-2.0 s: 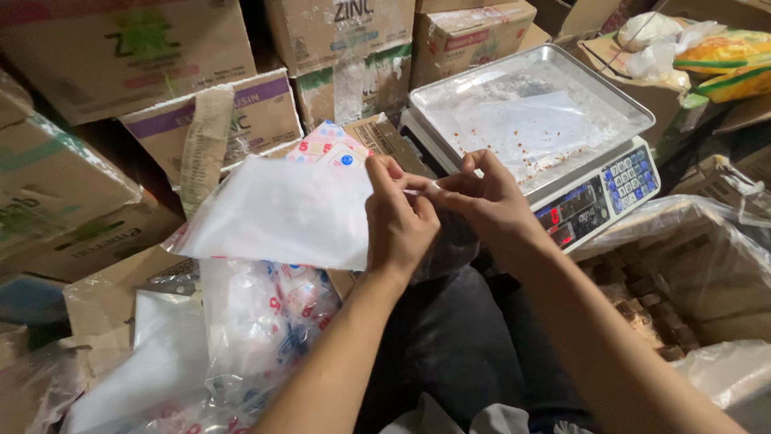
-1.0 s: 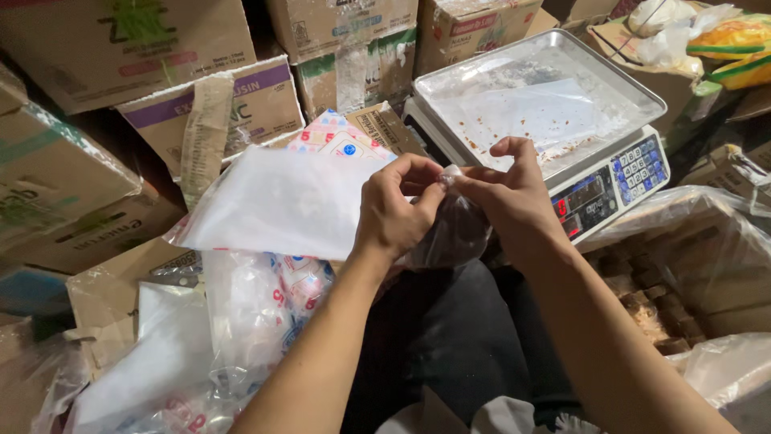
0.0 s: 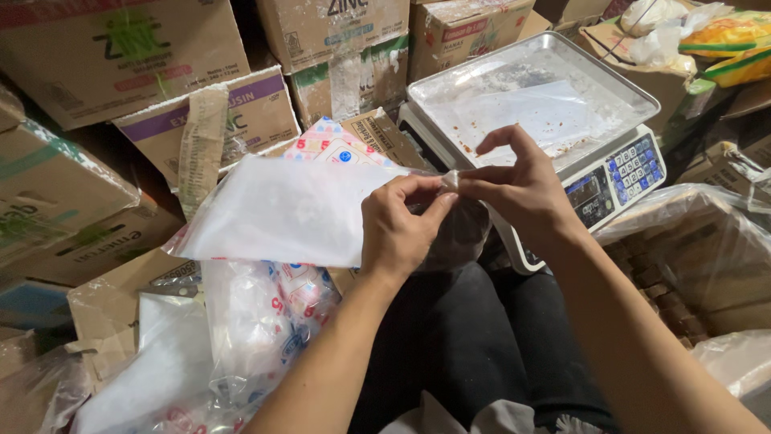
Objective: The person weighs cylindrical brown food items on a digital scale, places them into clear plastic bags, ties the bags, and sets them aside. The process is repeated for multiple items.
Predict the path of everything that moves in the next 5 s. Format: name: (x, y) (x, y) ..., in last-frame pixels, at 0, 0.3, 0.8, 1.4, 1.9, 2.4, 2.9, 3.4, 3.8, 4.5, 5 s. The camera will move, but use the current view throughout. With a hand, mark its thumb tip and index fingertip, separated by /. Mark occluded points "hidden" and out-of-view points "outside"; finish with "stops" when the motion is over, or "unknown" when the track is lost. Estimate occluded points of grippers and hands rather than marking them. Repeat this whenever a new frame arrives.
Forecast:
clear plastic bag of brown pieces: (453, 231) (449, 236) (447, 237) (454, 242) (452, 240) (457, 247) (481, 244) (577, 242) outside outside outside
left hand: (453, 193)/(443, 182) (456, 199)/(443, 190) (434, 180)/(434, 180) (448, 180)/(449, 180) (452, 200)/(461, 177) (449, 204)/(455, 205) (474, 204)/(479, 203) (583, 180)/(581, 191) outside outside outside
right hand: (466, 183)/(481, 153) (462, 192)/(466, 163) (447, 203)/(449, 190) (459, 188)/(463, 183) (456, 182)/(463, 195) (457, 180)/(457, 214) (486, 179)/(499, 208) (570, 274)/(606, 185) (673, 349)/(756, 245) outside outside

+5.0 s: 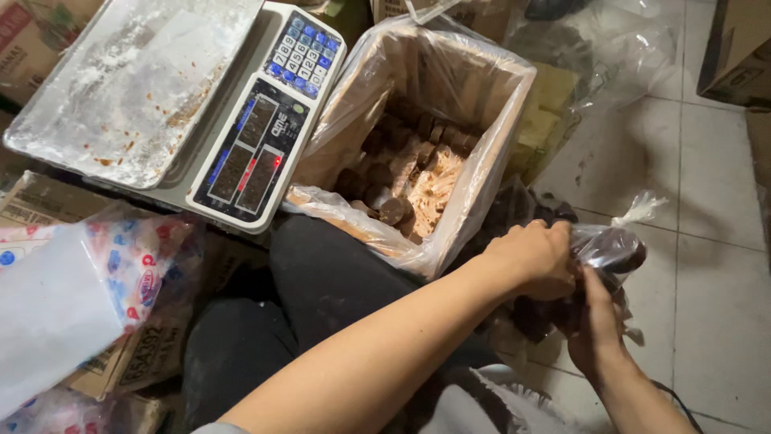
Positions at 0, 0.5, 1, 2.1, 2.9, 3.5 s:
clear plastic bag of brown pieces: (588, 263) (537, 297) (530, 303) hidden hidden hidden
left hand: (573, 276)/(558, 236) (550, 269)/(529, 244) (545, 272)/(525, 251) (466, 201)/(471, 182) (353, 187)/(345, 193) (349, 185)/(342, 191)
right hand: (588, 268)/(571, 265) (536, 268)/(546, 255) (520, 280)/(517, 278) (524, 162)/(542, 140) (382, 190)/(389, 188) (389, 207)/(400, 211)

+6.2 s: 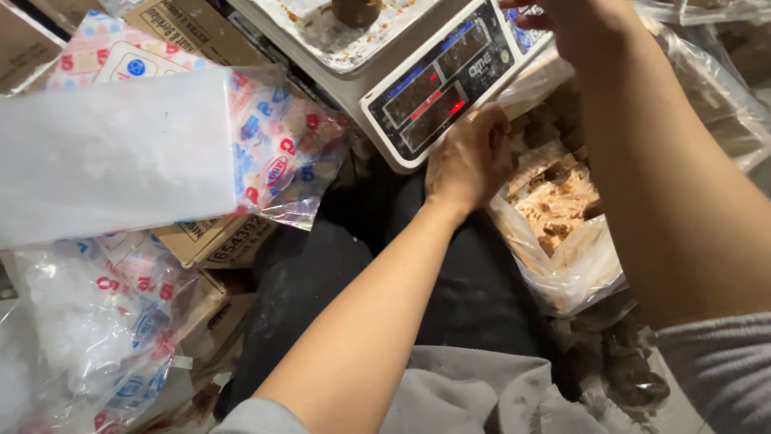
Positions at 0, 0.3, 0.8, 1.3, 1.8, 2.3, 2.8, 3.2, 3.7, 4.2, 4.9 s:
stack of brown cylindrical pieces: hidden hidden hidden hidden hidden hidden hidden hidden (520, 167) (586, 116) hidden
left hand: (501, 134)/(501, 125) (500, 129)/(502, 123) (505, 129)/(505, 123) (509, 130)/(508, 124) (509, 132)/(508, 126) (508, 131)/(509, 126) (508, 132)/(510, 126) (508, 131)/(510, 125) (508, 131)/(508, 124) (502, 107)/(504, 90) (363, 65)/(348, 63)

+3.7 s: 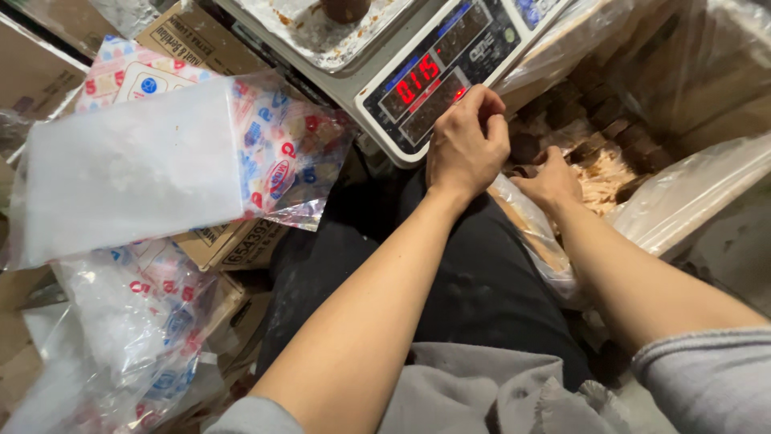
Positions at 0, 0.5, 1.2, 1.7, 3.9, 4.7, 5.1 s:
stack of brown cylindrical pieces: (525, 151) (581, 92) hidden hidden outside hidden hidden
left hand: (495, 115)/(496, 107) (482, 91)/(482, 74) (338, 62)/(325, 62) (339, 60)/(322, 48) unknown
right hand: (511, 182)/(542, 164) (566, 84)/(596, 71) unknown

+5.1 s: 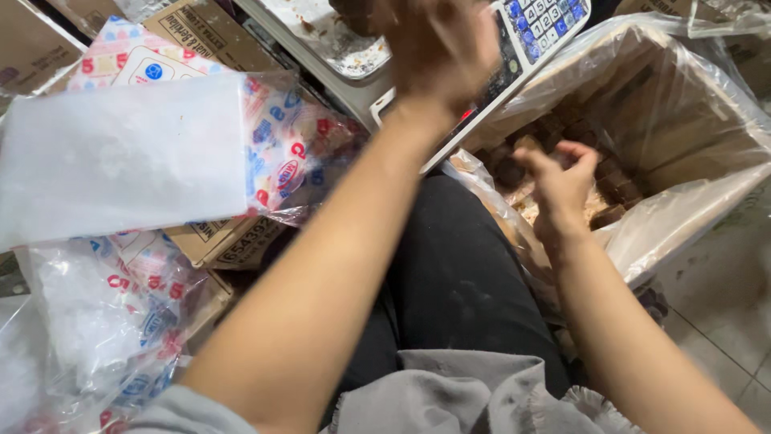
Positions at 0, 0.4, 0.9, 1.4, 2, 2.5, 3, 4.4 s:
right hand: (519, 153)/(558, 144) (495, 175)/(495, 176) (557, 172)/(571, 176) (565, 165)/(573, 178) (577, 157)/(572, 175) (584, 161)/(578, 162) (603, 180)/(606, 170) (539, 237)/(540, 234)

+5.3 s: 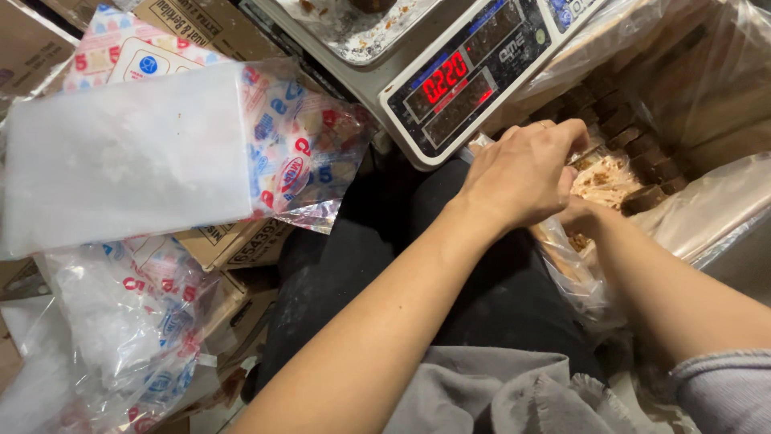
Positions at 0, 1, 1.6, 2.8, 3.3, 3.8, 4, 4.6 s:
left hand: (570, 172)/(578, 143) (451, 61)/(430, 21) (422, 74)/(410, 49) outside outside outside (489, 51)/outside (524, 126)/(528, 78)

